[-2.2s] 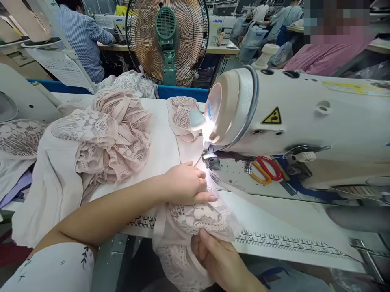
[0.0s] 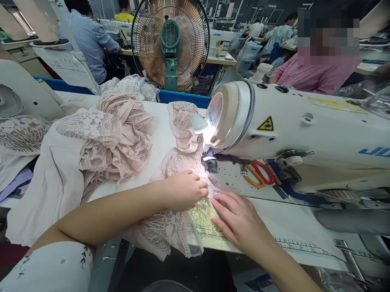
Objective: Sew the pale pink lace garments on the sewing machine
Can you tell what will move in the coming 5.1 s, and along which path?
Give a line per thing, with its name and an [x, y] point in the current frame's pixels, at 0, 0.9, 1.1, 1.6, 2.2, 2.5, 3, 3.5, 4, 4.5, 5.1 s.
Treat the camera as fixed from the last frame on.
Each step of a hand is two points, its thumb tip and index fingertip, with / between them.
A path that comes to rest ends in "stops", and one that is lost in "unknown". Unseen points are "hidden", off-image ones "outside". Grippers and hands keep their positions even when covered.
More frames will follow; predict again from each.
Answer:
pale pink lace bra: [174, 203] [172, 192] [172, 190] [171, 187] [179, 185] [184, 192] [185, 191] [185, 191] [186, 189] [192, 178] [190, 159]
left hand: [196, 202]/[205, 194] [193, 171]/[198, 173] [191, 166]/[198, 168] [192, 174]/[191, 176] [185, 166]/[190, 164] [185, 177]/[192, 170] [189, 177]/[194, 169] [191, 176]/[196, 166] [188, 170]/[189, 168] [190, 196]/[189, 160] [186, 172]/[187, 145]
right hand: [215, 216]/[210, 203] [199, 188]/[203, 174] [198, 188]/[203, 172] [205, 189]/[201, 192] [198, 197]/[196, 208] [206, 198]/[202, 189] [210, 195]/[203, 183] [210, 193]/[202, 180] [207, 188]/[204, 176] [211, 193]/[204, 183] [207, 184]/[202, 174]

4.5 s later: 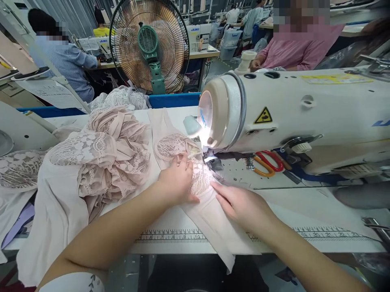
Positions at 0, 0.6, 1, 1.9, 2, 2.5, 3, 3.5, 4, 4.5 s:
pale pink lace bra: [198, 182] [191, 163] [192, 162] [192, 156] [191, 154] [188, 148] [186, 144] [185, 141] [177, 128] [174, 123]
pale pink lace bra: [68, 164] [68, 164] [68, 164] [68, 164] [68, 164] [68, 164] [68, 164] [68, 164] [68, 164] [54, 190]
left hand: [199, 202]/[191, 164] [190, 176]/[186, 148] [188, 168]/[184, 146] [212, 219]/[213, 202] [210, 213]/[210, 200] [208, 212]/[203, 195] [205, 190]/[198, 185] [197, 178]/[196, 174] [186, 162]/[187, 156] [50, 160]/[56, 162]
right hand: [220, 194]/[211, 184] [215, 186]/[208, 175] [213, 195]/[210, 188] [234, 220]/[225, 214] [233, 216]/[222, 207] [221, 200]/[212, 189] [215, 189]/[209, 175] [211, 186]/[207, 172] [217, 194]/[210, 186] [215, 197]/[208, 188]

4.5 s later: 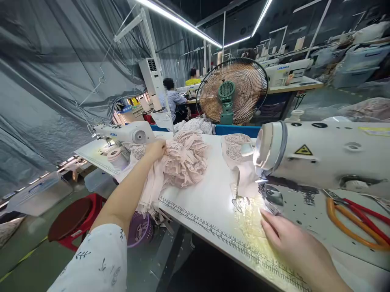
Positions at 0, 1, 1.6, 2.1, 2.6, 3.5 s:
pale pink lace bra: [155, 162] [232, 247] hidden hidden [252, 250] [232, 229]
left hand: [164, 147]/[165, 148] outside unknown

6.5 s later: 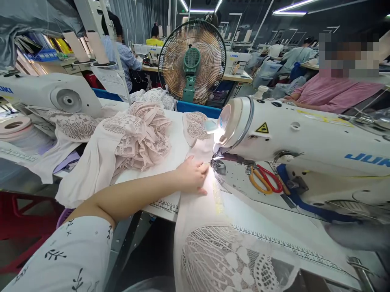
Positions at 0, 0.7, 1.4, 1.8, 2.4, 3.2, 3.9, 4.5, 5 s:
pale pink lace bra: [210, 243] [214, 240] [219, 240] [221, 235] [210, 219] [197, 198] [192, 197] [182, 192] [183, 197]
left hand: [206, 194]/[204, 178] [207, 187]/[209, 175] [209, 184]/[210, 173] [208, 177]/[206, 176] [215, 189]/[206, 187] unknown

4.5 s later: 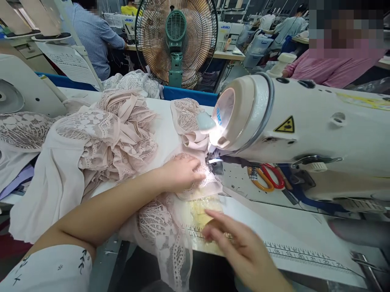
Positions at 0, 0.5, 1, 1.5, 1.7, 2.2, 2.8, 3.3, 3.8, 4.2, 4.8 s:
pale pink lace bra: [174, 203] [175, 209] [173, 205] [173, 197] [173, 193] [171, 188] [180, 184] [184, 197] [188, 192] [189, 190] [196, 180]
right hand: [211, 229]/[200, 207] [223, 212]/[209, 201] [220, 199]/[208, 185] [214, 193]/[207, 170] [211, 196]/[206, 168] [212, 191]/[204, 183] [195, 212]/[189, 200] [205, 202]/[211, 222] [210, 196]/[207, 184] [210, 191]/[206, 180] [219, 191]/[211, 185]

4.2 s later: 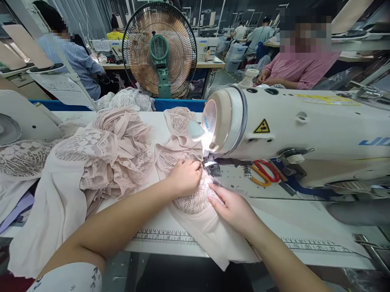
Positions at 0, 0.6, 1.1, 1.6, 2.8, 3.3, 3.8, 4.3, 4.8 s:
pale pink lace bra: [192, 197] [197, 186] [193, 185] [190, 169] [192, 164] [191, 158] [189, 149] [188, 143] [187, 142]
left hand: [197, 178]/[198, 175] [206, 198]/[193, 166] [188, 205]/[189, 167] [178, 175]/[180, 150] [215, 236]/[209, 217] [203, 208]/[205, 206] [204, 210]/[203, 191] [199, 190]/[200, 179] [196, 178]/[198, 167]
right hand: [212, 195]/[207, 184] [220, 194]/[212, 189] [221, 199]/[211, 190] [213, 191]/[207, 177] [241, 231]/[224, 224] [228, 212]/[212, 201] [221, 198]/[209, 186] [221, 198]/[208, 175] [220, 202]/[208, 185]

